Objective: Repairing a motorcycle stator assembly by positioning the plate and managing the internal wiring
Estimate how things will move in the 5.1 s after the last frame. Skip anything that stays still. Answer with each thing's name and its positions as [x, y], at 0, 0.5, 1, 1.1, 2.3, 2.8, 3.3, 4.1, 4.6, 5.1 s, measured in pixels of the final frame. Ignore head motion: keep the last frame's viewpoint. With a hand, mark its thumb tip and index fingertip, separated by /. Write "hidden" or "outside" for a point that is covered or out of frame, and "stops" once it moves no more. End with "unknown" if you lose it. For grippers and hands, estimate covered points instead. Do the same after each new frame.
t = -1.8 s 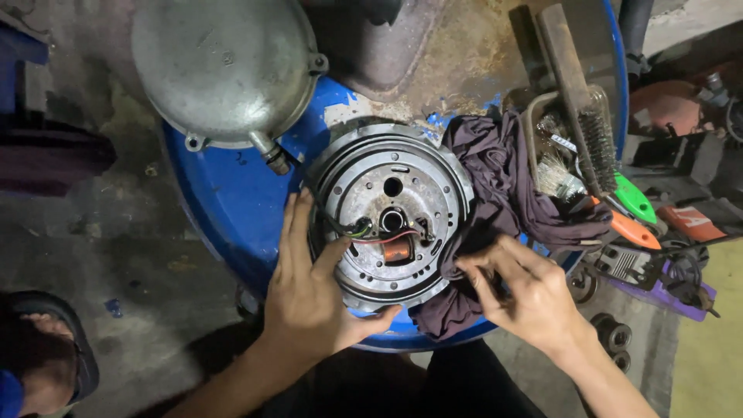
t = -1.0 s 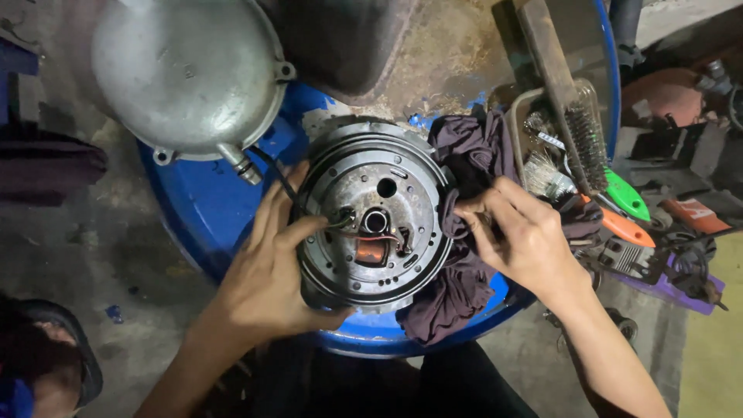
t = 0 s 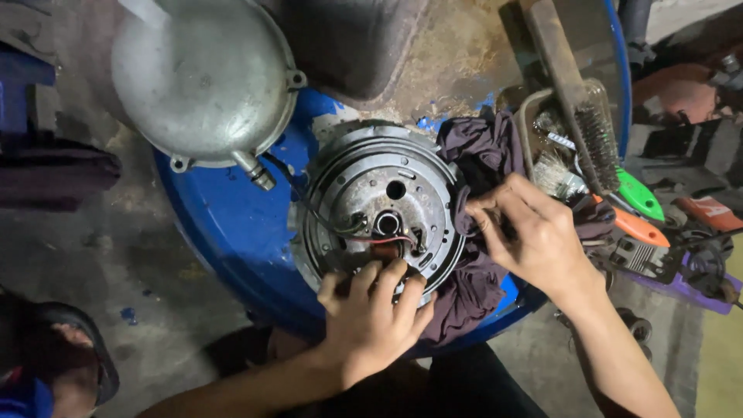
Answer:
round metal stator plate with copper coil and wires: [383, 218] [382, 218] [374, 223] [372, 224] [364, 226] [365, 225] [365, 226] [362, 216] stops
dark purple cloth rag: [479, 221] [479, 220] [476, 223] [475, 223] [467, 226] [471, 220] [471, 221] [472, 218] [469, 227] [472, 237]
left hand: [432, 291]/[415, 289] [427, 302]/[411, 306] [388, 319]/[381, 323] [379, 321]/[373, 320] [310, 320]/[307, 289] [416, 343]/[320, 220] [425, 307]/[434, 288] [382, 316]/[400, 289] [363, 314]/[387, 303] [359, 308]/[380, 305]
right hand: [469, 210]/[475, 207] [475, 217]/[475, 212] [470, 219]/[467, 214] [468, 220]/[464, 215] [456, 216]/[456, 213] [458, 222]/[456, 210] [455, 224]/[459, 216] [453, 201]/[452, 197] [443, 181]/[442, 174] [424, 158]/[427, 155]

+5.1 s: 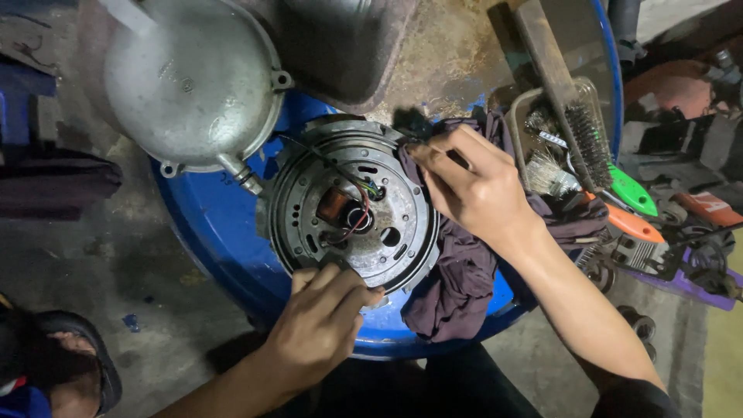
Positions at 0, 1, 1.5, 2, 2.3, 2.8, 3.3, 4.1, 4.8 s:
dark purple cloth rag: [462, 232] [462, 214] [463, 218] [463, 215] [465, 215] stops
left hand: [354, 307]/[376, 303] [364, 316]/[366, 308] [364, 315]/[365, 309] [365, 311]/[365, 311] [364, 312]/[367, 306] [365, 318]/[368, 306] [364, 318]/[369, 305] [364, 318]/[369, 306] [376, 331]/[388, 299]
right hand: [414, 156]/[417, 154] [448, 243]/[455, 233] [442, 277]/[441, 262] [436, 271]/[427, 267] [464, 250]/[453, 247] [479, 249]/[464, 234] [583, 232]/[582, 216] [519, 250]/[516, 233] [543, 188]/[547, 190]

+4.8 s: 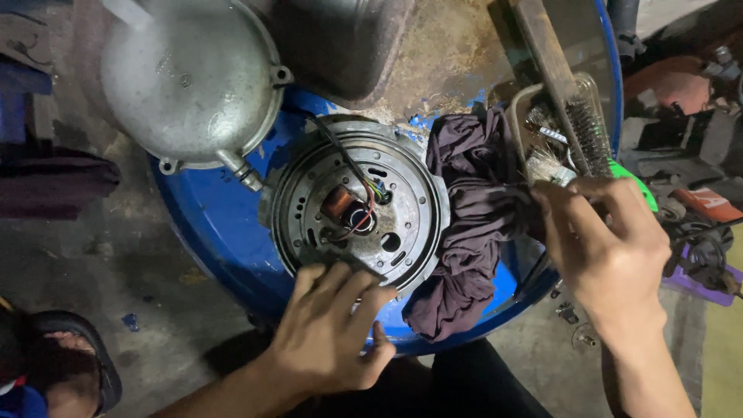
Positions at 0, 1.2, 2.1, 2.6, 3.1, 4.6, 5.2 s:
dark purple cloth rag: [474, 217] [474, 217] [474, 217] [474, 217] [474, 217] [470, 197] [471, 198]
small thin metal pick: hidden hidden hidden [482, 227] [445, 212] hidden hidden
left hand: [377, 329]/[389, 298] [420, 265]/[433, 252] [429, 258]/[432, 254] [434, 253]/[433, 251] [436, 260]/[434, 252] [439, 249]/[421, 258] [432, 253]/[424, 235]
right hand: [544, 186]/[548, 188] [474, 245]/[474, 231] [466, 244]/[474, 228] [494, 231]/[496, 228] [479, 245]/[454, 215] [465, 235]/[453, 227] [440, 230]/[459, 232]

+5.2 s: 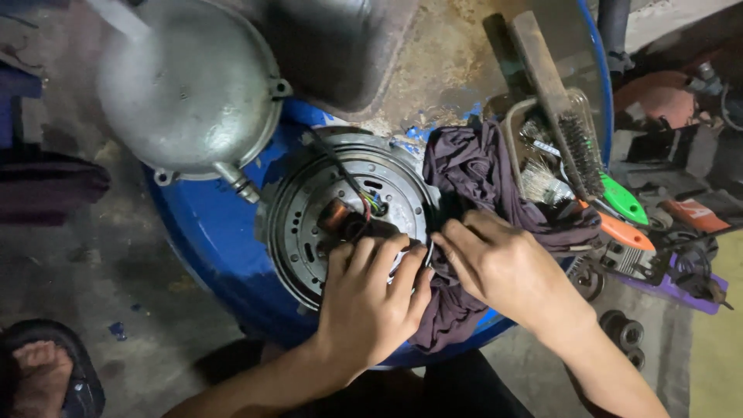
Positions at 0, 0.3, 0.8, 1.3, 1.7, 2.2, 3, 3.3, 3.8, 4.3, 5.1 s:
round metal stator plate with copper coil and wires: [351, 223] [349, 223] [347, 220] [345, 225] [351, 232] [353, 235] [349, 232] [343, 232] [341, 234] stops
dark purple cloth rag: [467, 211] [463, 208] [462, 208] [459, 240] [461, 250] [463, 224] [463, 220] [463, 221] [462, 219] [458, 221] [460, 227]
left hand: [428, 267]/[420, 249] [378, 270]/[373, 241] [354, 251]/[314, 197] [350, 253]/[320, 199] [355, 260]/[322, 201] [344, 246]/[319, 195] [366, 270]/[278, 208] [397, 316]/[372, 273] [370, 319]/[371, 281] [360, 334]/[363, 284] [348, 333]/[362, 271]
right hand: [436, 243]/[455, 246] [439, 250]/[443, 243] [474, 221]/[449, 230] [457, 193]/[437, 197] [455, 192]/[433, 191] [452, 232]/[449, 234] [439, 275]/[431, 283] [415, 293]/[428, 303] [442, 253]/[435, 262] [443, 242]/[437, 254] [430, 270]/[429, 282]

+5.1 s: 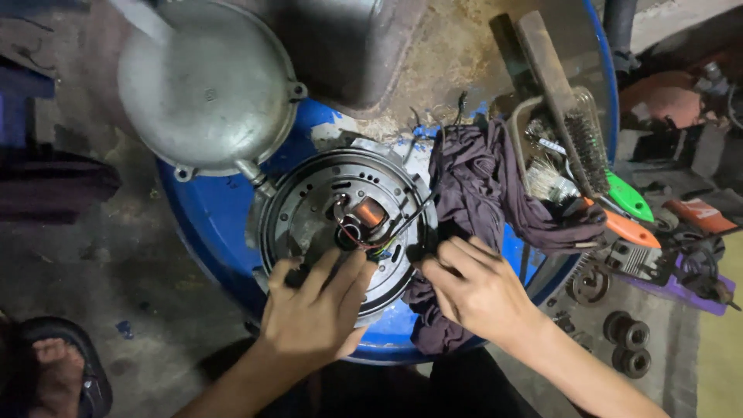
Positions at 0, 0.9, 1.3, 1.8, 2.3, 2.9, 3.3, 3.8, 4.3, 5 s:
round metal stator plate with copper coil and wires: [346, 232] [348, 236] [348, 236] [348, 236] [345, 224] [348, 223] [349, 224] [349, 223] stops
small thin metal pick: hidden hidden hidden hidden hidden hidden hidden hidden [461, 254] [441, 263]
left hand: [356, 326]/[370, 263] [431, 241]/[403, 229] [402, 233]/[384, 251] [293, 263]/[263, 220] [285, 252]/[242, 201] [285, 244]/[246, 186] [283, 241]/[247, 184] [287, 245]/[247, 188] [288, 243]/[247, 186] [295, 267]/[264, 238]
right hand: [437, 263]/[436, 274] [442, 239]/[445, 248] [441, 236]/[448, 249] [439, 235]/[445, 246] [461, 228]/[442, 228] [449, 270]/[432, 276] [443, 240]/[437, 249] [471, 272]/[471, 274] [457, 284]/[482, 251] [446, 273]/[445, 265]

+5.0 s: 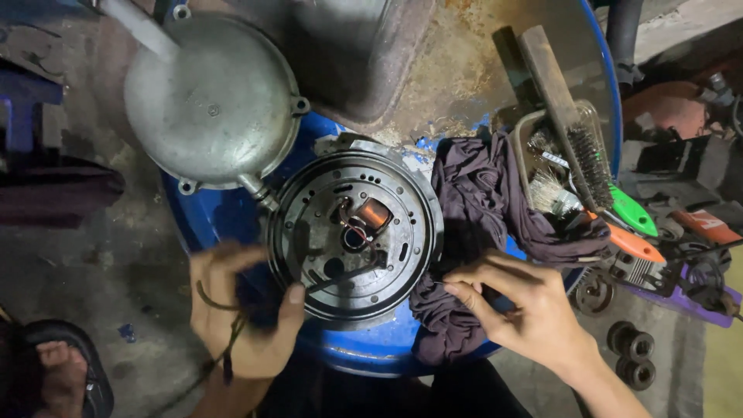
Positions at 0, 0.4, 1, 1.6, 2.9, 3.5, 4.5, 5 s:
small thin metal pick: [441, 281] [437, 273] [449, 261] [432, 269] [482, 220] [453, 262] [433, 216] [431, 219]
left hand: [295, 285]/[264, 254] [286, 311]/[294, 297] [281, 276]/[314, 255] [281, 266]/[312, 253] [351, 272]/[315, 252] stops
right hand: [446, 291]/[446, 282] [444, 284]/[442, 281] [458, 270]/[471, 290] [444, 282]/[443, 285] [490, 227]/[491, 230] [464, 276]/[464, 269] [444, 226]/[447, 223] [440, 228]/[441, 225]

